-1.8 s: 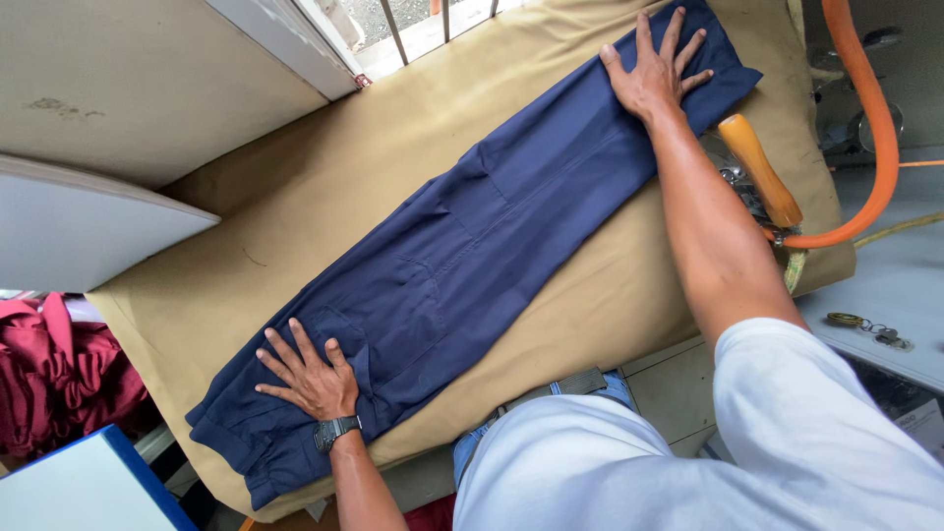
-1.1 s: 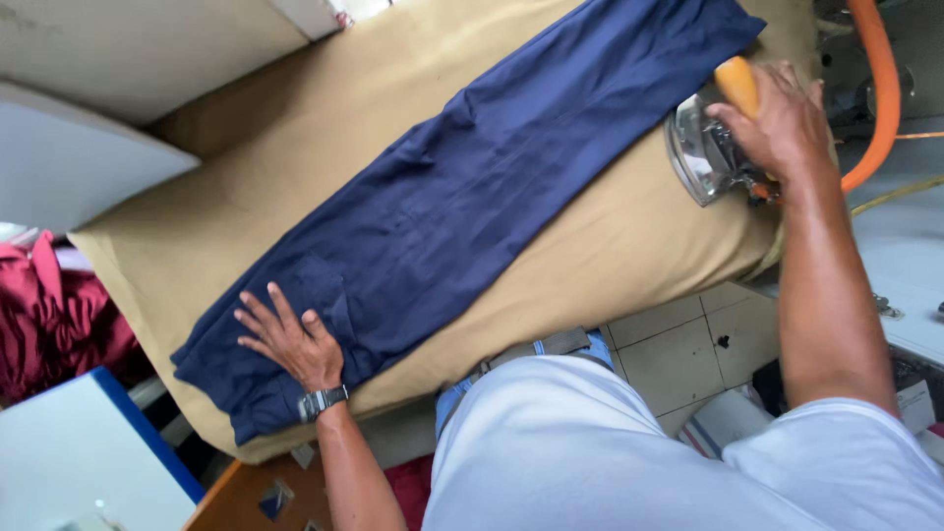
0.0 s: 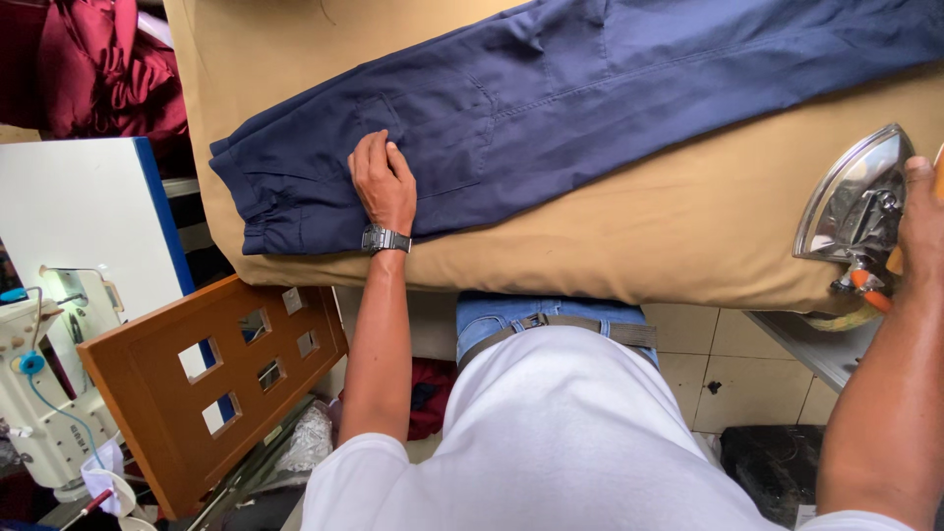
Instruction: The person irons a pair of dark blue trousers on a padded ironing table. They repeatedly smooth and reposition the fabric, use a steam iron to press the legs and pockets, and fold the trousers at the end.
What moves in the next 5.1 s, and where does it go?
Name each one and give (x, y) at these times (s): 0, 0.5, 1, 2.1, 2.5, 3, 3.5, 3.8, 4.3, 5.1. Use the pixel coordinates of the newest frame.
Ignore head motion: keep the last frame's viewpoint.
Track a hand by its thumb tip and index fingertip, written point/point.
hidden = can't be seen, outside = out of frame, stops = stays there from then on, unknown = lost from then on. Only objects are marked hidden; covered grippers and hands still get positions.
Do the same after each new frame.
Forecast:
left hand: (392, 146)/(382, 129) (389, 148)/(386, 133) (394, 146)/(389, 135) (391, 151)/(383, 131) (396, 144)/(390, 128) (386, 132)/(385, 128) (393, 144)/(393, 130) (403, 161)/(397, 133) stops
right hand: (918, 160)/(908, 165) (909, 163)/(897, 164) (905, 175)/(900, 178) (907, 191)/(924, 179) (913, 177)/(929, 162) (917, 169)/(894, 174) (915, 167)/(895, 171) (921, 173)/(897, 171) (921, 179)/(901, 177) (913, 182)/(916, 174)

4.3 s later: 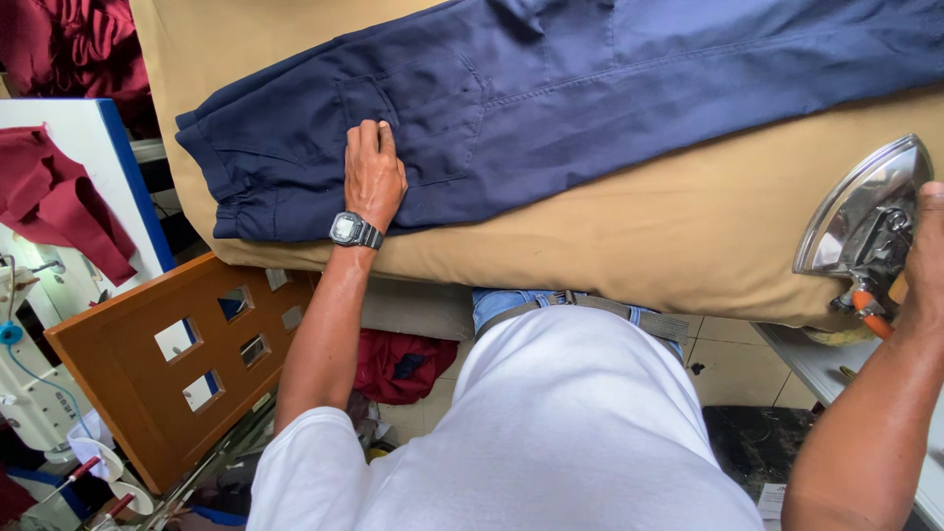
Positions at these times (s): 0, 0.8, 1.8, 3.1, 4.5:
dark blue trousers: (558, 103) (555, 100) (559, 87) (543, 85) (538, 75)
steam iron with wooden handle: (873, 217) (877, 217) (882, 218) (867, 202) (860, 190)
left hand: (390, 156)/(383, 123) (393, 153)/(386, 128) (269, 85)/(266, 76) (337, 133)/(305, 103) (208, 131)/(199, 112)
right hand: (931, 198)/(910, 193) (922, 200)/(926, 191) (927, 195)/outside (913, 184)/(931, 174) (904, 167)/(919, 163)

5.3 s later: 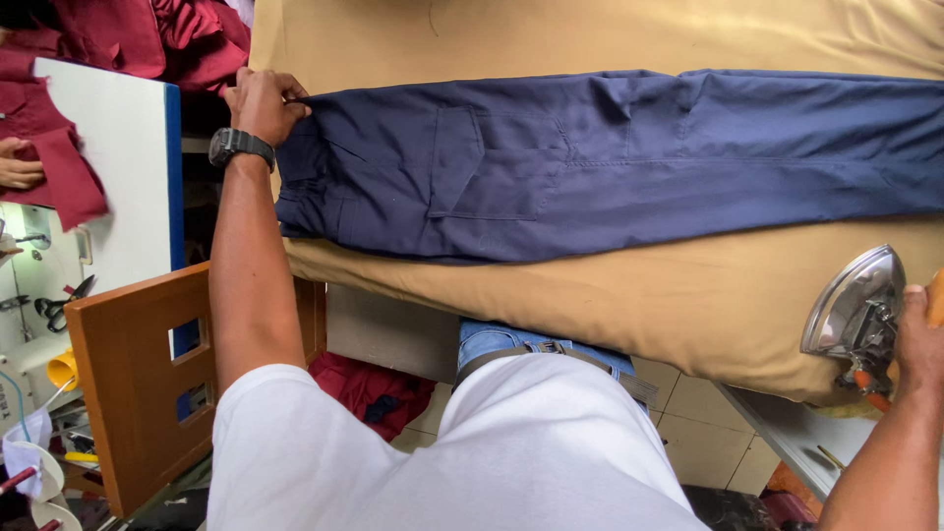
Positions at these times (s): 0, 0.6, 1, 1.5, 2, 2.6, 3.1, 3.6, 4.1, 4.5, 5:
dark blue trousers: (634, 162) (583, 143) stops
steam iron with wooden handle: (870, 310) (879, 314) (874, 302) (858, 264) (857, 210) (832, 194) (923, 139) (923, 114) (879, 147) (744, 131) (831, 104)
left hand: (307, 112)/(301, 95) (392, 136)/(366, 97) (389, 116)/(367, 76) (399, 113)/(373, 65) (395, 111)/(360, 67) (400, 110)/(362, 68) (400, 106)/(361, 65) (438, 101)/(409, 61) (434, 90)/(404, 45) (440, 80)/(412, 34) unknown
right hand: (913, 282)/(916, 281) (896, 310)/(930, 318) (891, 292)/(941, 282) (886, 267)/(926, 254) (881, 212)/(932, 201) (864, 194)/(910, 177) outside outside (927, 139)/outside (771, 118)/(802, 99) (893, 83)/(924, 68)

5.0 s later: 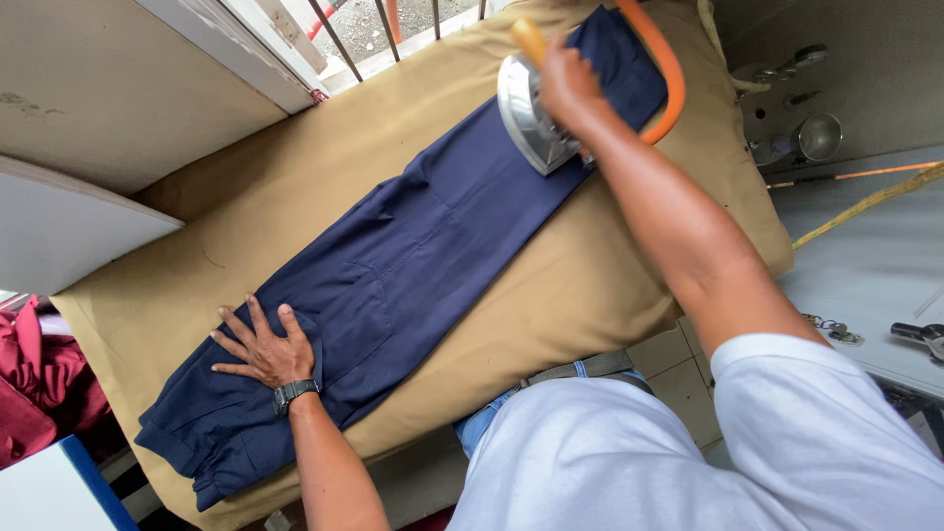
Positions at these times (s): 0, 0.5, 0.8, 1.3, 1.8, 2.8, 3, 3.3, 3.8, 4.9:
dark blue trousers: (420, 251) (420, 251) (420, 251) (420, 251) (420, 251) (420, 251) (420, 251) (420, 251) (420, 251) (454, 208)
steam iron with wooden handle: (540, 108) (565, 152) (504, 270) (448, 202) (435, 211) (552, 122) (528, 143) (434, 244) (470, 268) (689, 170)
right hand: (555, 73)/(560, 54) (577, 135)/(587, 111) (507, 267)/(504, 245) (452, 179)/(453, 163) (435, 189)/(437, 167) (559, 95)/(573, 68) (534, 123)/(548, 97) (444, 233)/(441, 209) (481, 253)/(478, 242) (654, 40)/(673, 23)

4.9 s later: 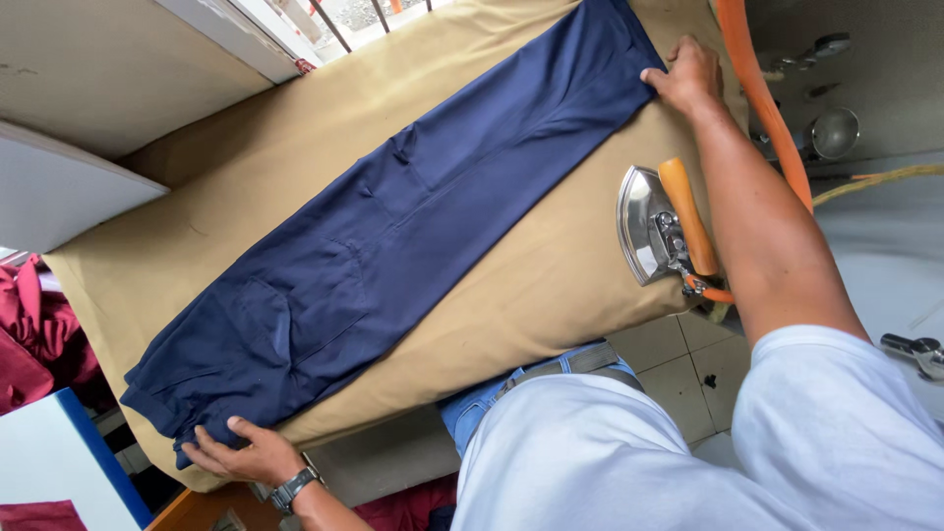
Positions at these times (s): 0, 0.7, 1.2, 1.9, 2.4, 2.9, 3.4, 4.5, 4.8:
dark blue trousers: (416, 229) (424, 235) (458, 227) (457, 241) (442, 266) (425, 289) (400, 307) (380, 308) (412, 281)
steam iron with wooden handle: (664, 224) (664, 224) (664, 224) (648, 264) (598, 300) (370, 369) (384, 371) (301, 413) (380, 358)
left hand: (228, 417)/(198, 428) (248, 426)/(215, 438) (250, 437)/(211, 464) (264, 433)/(246, 443) (266, 435)/(255, 439) (272, 432)/(270, 435) (273, 431)/(273, 433) (272, 442)/(261, 440) (272, 418)/(264, 425)
right hand: (648, 78)/(671, 62) (638, 55)/(656, 36) (680, 55)/(706, 39) (650, 268)/(679, 229) (607, 304)/(609, 287) (374, 378)/(360, 362) (390, 387)/(372, 370) (298, 422)/(286, 417) (381, 365)/(372, 353)

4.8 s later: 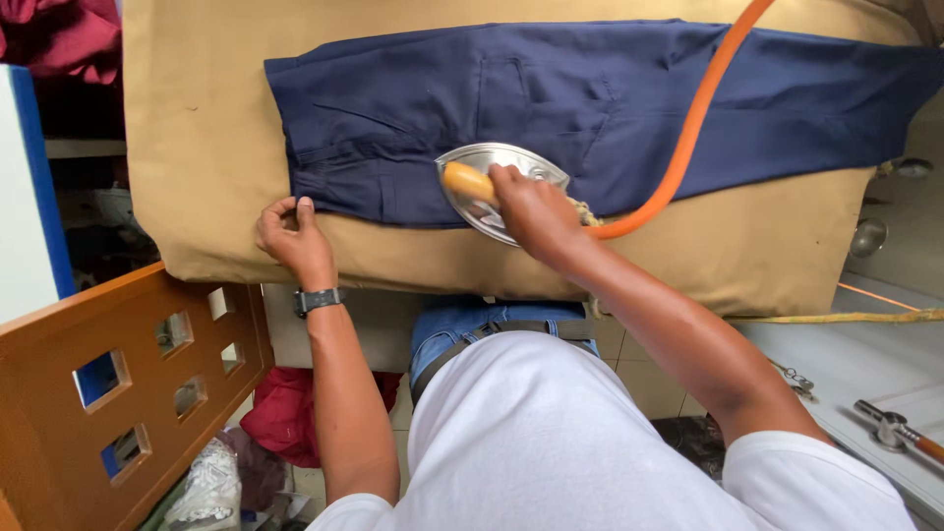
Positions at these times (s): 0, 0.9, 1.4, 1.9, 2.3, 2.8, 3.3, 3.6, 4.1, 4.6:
dark blue trousers: (634, 118) (558, 137) (559, 116) (579, 93) (581, 93) (604, 102) (646, 95) (637, 123) stops
steam iron with wooden handle: (499, 192) (386, 156) (320, 103) (412, 97) (417, 98) (434, 95) (525, 107) (607, 91) (463, 150) (623, 164)
left hand: (308, 201)/(296, 203) (273, 214)/(269, 216) (277, 209)/(274, 213) (262, 205)/(263, 209) (263, 101)/(231, 87) (243, 63)/(239, 69) (236, 56)/(233, 67) (250, 82)/(232, 64) (319, 168)/(305, 127) (322, 159)/(309, 120)
right hand: (503, 198)/(503, 180) (381, 166)/(363, 136) (290, 83)/(273, 56) (390, 74)/(380, 41) (412, 73)/(402, 38) (432, 69)/(423, 39) (559, 79)/(560, 55) (634, 69)/(649, 35) (473, 147)/(477, 121) (659, 161)/(674, 140)

